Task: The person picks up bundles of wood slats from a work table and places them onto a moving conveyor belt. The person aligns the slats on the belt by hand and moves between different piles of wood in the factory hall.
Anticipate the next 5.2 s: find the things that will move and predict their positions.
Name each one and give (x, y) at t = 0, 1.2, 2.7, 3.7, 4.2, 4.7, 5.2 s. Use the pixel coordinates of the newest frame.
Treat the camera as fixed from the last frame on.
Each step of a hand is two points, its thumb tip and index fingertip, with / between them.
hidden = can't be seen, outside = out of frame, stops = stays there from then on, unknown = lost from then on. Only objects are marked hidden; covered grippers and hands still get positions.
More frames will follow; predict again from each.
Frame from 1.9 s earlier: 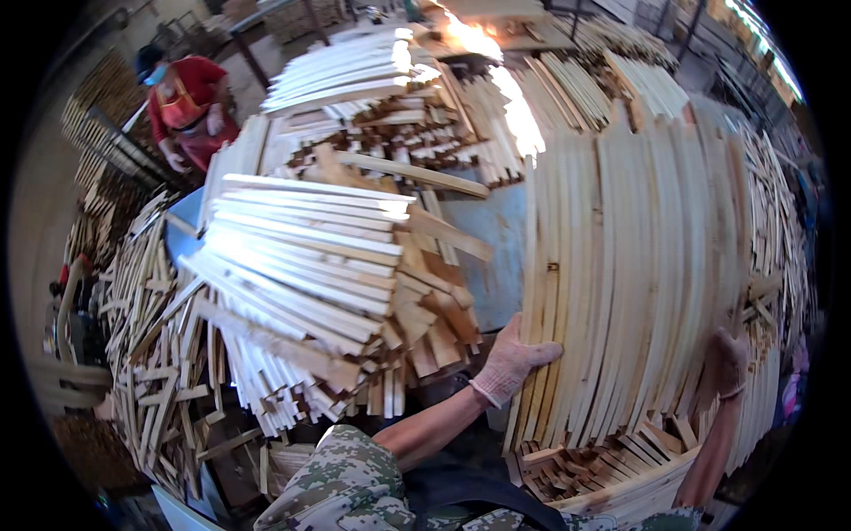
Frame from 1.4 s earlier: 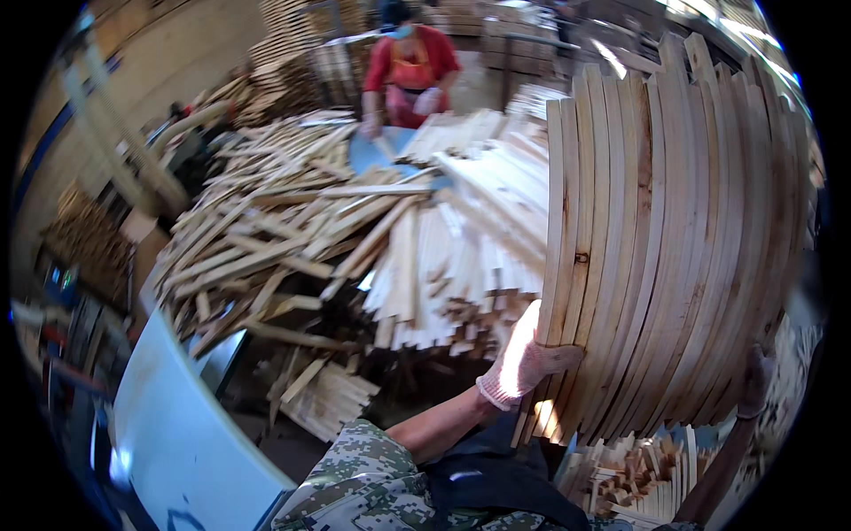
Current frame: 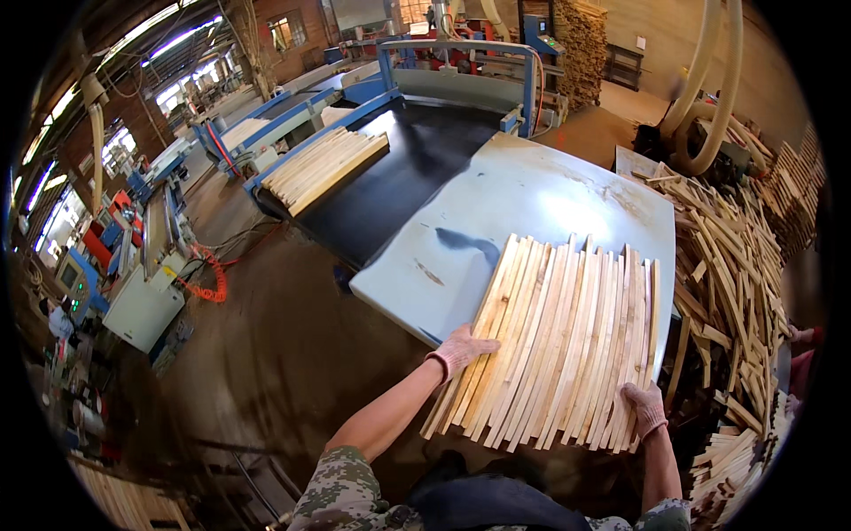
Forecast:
wide bundle of wood slats: (561, 342) (421, 227) (404, 209) (449, 129) stops
small bunch of wood slats: hidden hidden (430, 205) (455, 224) (456, 213) (479, 240) (565, 276)
left hand: (499, 346)/(481, 334) (359, 199)/(347, 183) (343, 198)/(339, 179) (264, 169)/(257, 161) (255, 167)/(253, 154) (300, 207)/(312, 204) (345, 260)/(360, 264)
right hand: (628, 384)/(629, 375) (415, 224)/(435, 225) (436, 196)/(443, 210) (444, 249)/(466, 250) (436, 262)/(457, 273) (454, 299)/(470, 311) (540, 320)/(550, 326)

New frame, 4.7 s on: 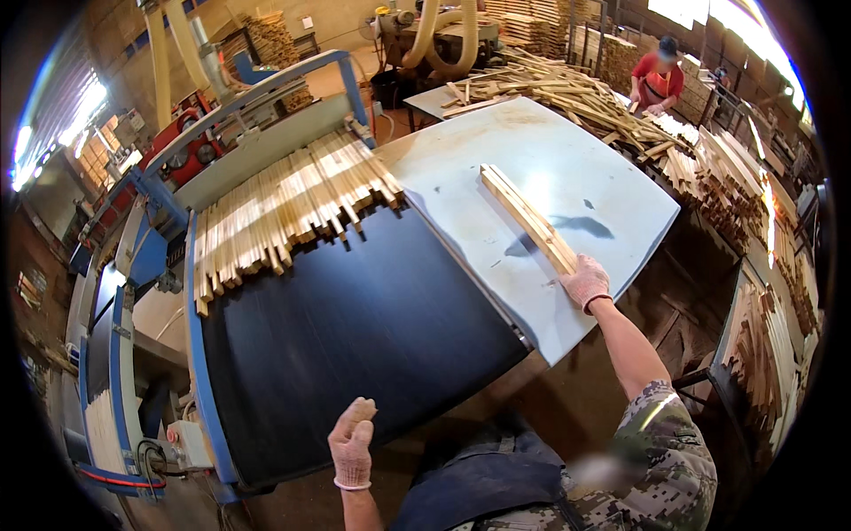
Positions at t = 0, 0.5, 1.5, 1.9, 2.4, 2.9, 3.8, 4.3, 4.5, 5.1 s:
small bunch of wood slats: (532, 223) (582, 185) (594, 184) stops
uneven bundle of wood slats: hidden hidden (776, 352) (776, 352) (776, 352) (776, 352) (771, 349) (768, 355) (767, 355) (773, 334)
left hand: (366, 421)/(362, 401) (515, 364)/(510, 352) (631, 327)/(630, 324) (693, 373)/(689, 371) (716, 399)/(713, 400) (746, 381)/(740, 386) (763, 375)/(754, 382) (763, 374)/(754, 375) (763, 377)/(753, 376) (774, 364)/(764, 355)
right hand: (565, 275)/(578, 266) (593, 223)/(597, 220) (579, 485)/(574, 486) (622, 466)/(616, 469) (646, 453)/(639, 457) (729, 424)/(723, 427) (778, 328)/(776, 337) (777, 339)/(776, 350) (777, 339)/(777, 350) (786, 315)/(788, 324)

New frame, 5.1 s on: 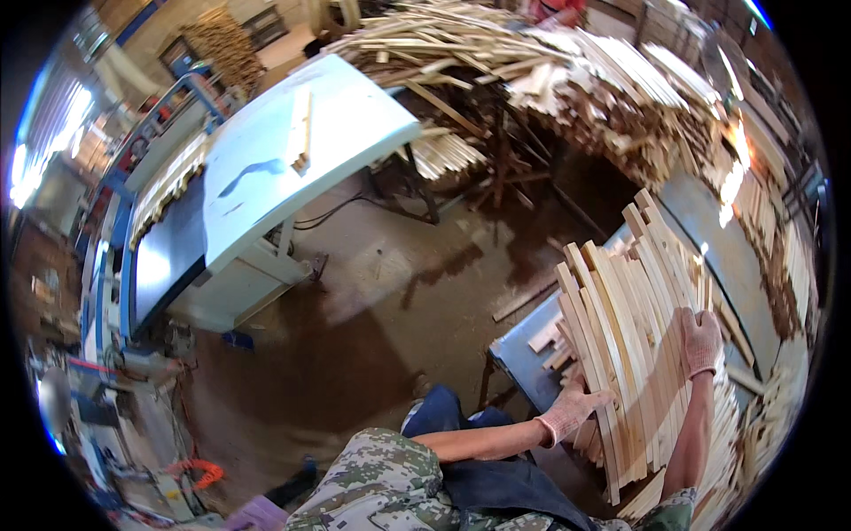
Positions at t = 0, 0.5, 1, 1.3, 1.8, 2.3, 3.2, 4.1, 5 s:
uneven bundle of wood slats: (636, 339) (435, 249) (381, 241) (378, 219) (387, 215) (387, 217) (391, 218) (384, 221) (352, 203)
left hand: (610, 397)/(604, 369) (428, 316)/(429, 304) (375, 280)/(378, 272) (381, 264)/(383, 259) (387, 266)/(396, 264) (385, 269)/(395, 268) (383, 270)/(390, 267) (376, 271)/(384, 268) (353, 257)/(353, 253)
right hand: (688, 311)/(695, 329) (471, 184)/(496, 192) (401, 163)/(427, 167) (404, 154)/(429, 157) (403, 156)/(431, 157) (409, 164)/(438, 168) (425, 167)/(453, 172) (420, 169)/(450, 174) (375, 154)/(406, 155)

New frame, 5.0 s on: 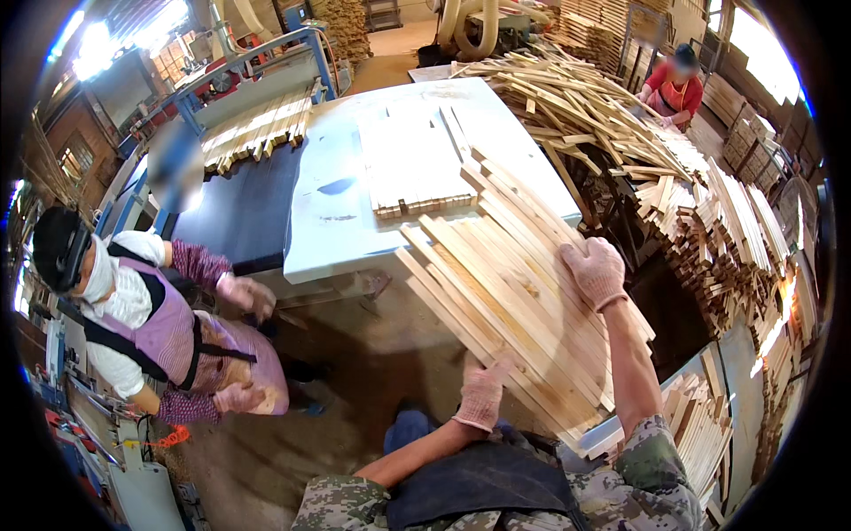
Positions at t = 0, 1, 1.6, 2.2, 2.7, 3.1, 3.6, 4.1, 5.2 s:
small bunch of wood slats: (461, 139) (461, 139) (461, 139) (460, 132) (482, 137) (493, 147) (488, 141) (526, 142) (469, 116)
uneven bundle of wood slats: (525, 292) (325, 234) (331, 207) (348, 204) (365, 196) (366, 198) (367, 197) (379, 193) (360, 186)
flat batch of pale wood slats: (406, 159) (406, 159) (406, 159) (418, 160) (435, 147) (434, 139) stops
left hand: (512, 355)/(502, 343) (284, 225)/(289, 228) (292, 193)/(297, 197) (300, 189)/(303, 190) (323, 174)/(319, 178) (313, 192)/(304, 186) (314, 192)/(305, 185) (332, 186)/(323, 177) (346, 213)/(324, 190)
right hand: (564, 247)/(585, 257) (338, 204)/(367, 194) (340, 185)/(362, 174) (467, 154)/(492, 143) (492, 155)/(518, 156) (497, 160)/(520, 165) (497, 156)/(512, 146) (540, 161)/(547, 144) (354, 138)/(352, 128)

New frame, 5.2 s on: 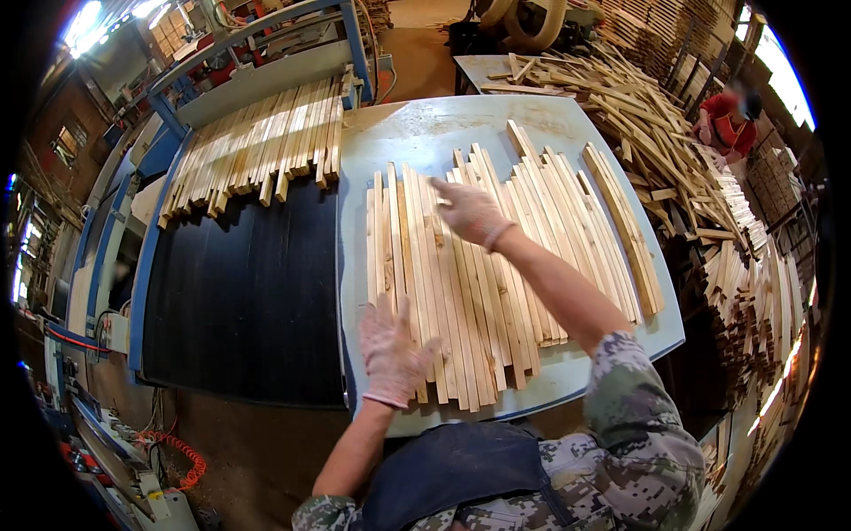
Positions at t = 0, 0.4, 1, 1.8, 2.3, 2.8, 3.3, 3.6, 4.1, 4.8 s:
thin wood slat: (399, 252) (404, 263) (407, 189) (647, 236) stops
flat brownish wood slat: hidden hidden hidden hidden hidden (452, 270) (524, 213) (644, 229) (662, 230) (645, 245)
left hand: (435, 339)/(398, 297) (452, 348)/(408, 310) (432, 314)/(404, 263) (388, 304)/(358, 277) (482, 348)/(452, 299) (488, 360)/(451, 311) (484, 309)/(478, 265) (525, 293)/(502, 233) (368, 303)/(347, 282) (369, 310)/(350, 283)
right hand: (441, 202)/(435, 180) (401, 189)/(394, 172) (389, 236)/(401, 197) (646, 244)/(649, 244) (526, 185)/(523, 168) (432, 184)/(436, 174) (472, 186)/(501, 145) (602, 205)/(591, 210) (660, 241)/(659, 244) (642, 247)/(641, 248)

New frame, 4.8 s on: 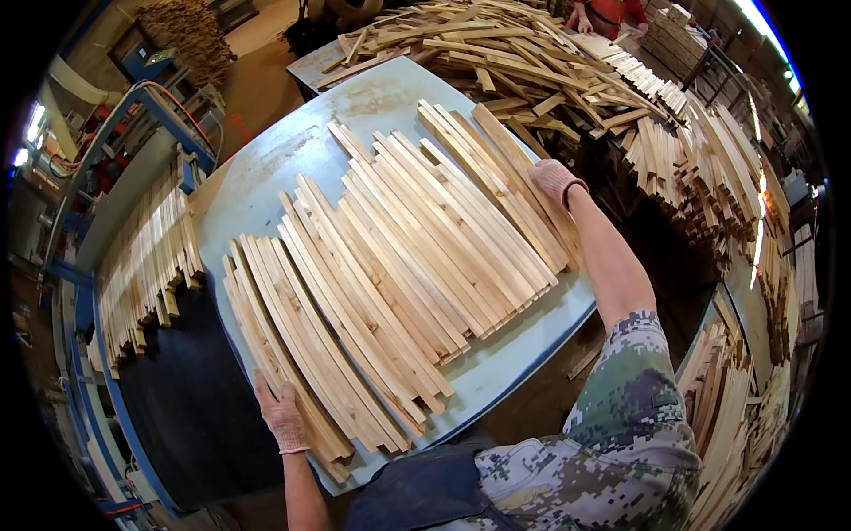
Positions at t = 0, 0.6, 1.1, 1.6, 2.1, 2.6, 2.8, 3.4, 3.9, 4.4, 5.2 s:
pale wood slat: hidden hidden hidden hidden hidden hidden (452, 211) (431, 210) (499, 148) (508, 176) (511, 179)
left hand: (284, 384)/(257, 368) (287, 383)/(256, 367) (411, 273)/(370, 239) (443, 238)/(407, 212) (444, 238)/(411, 211) (470, 228)/(430, 204) (487, 251)/(445, 226) (484, 252)/(430, 231) (542, 217)/(506, 181) (493, 268)/(454, 241) (536, 295)/(516, 251)
right hand: (537, 176)/(537, 176) (517, 182)/(535, 178) (513, 186)/(530, 180) (510, 190)/(515, 190) (511, 184)/(512, 190) (499, 180)/(499, 172) (434, 155)/(428, 144) (352, 143)/(352, 120) (481, 139)/(479, 151) (489, 178)/(499, 159) (505, 221)/(504, 177)

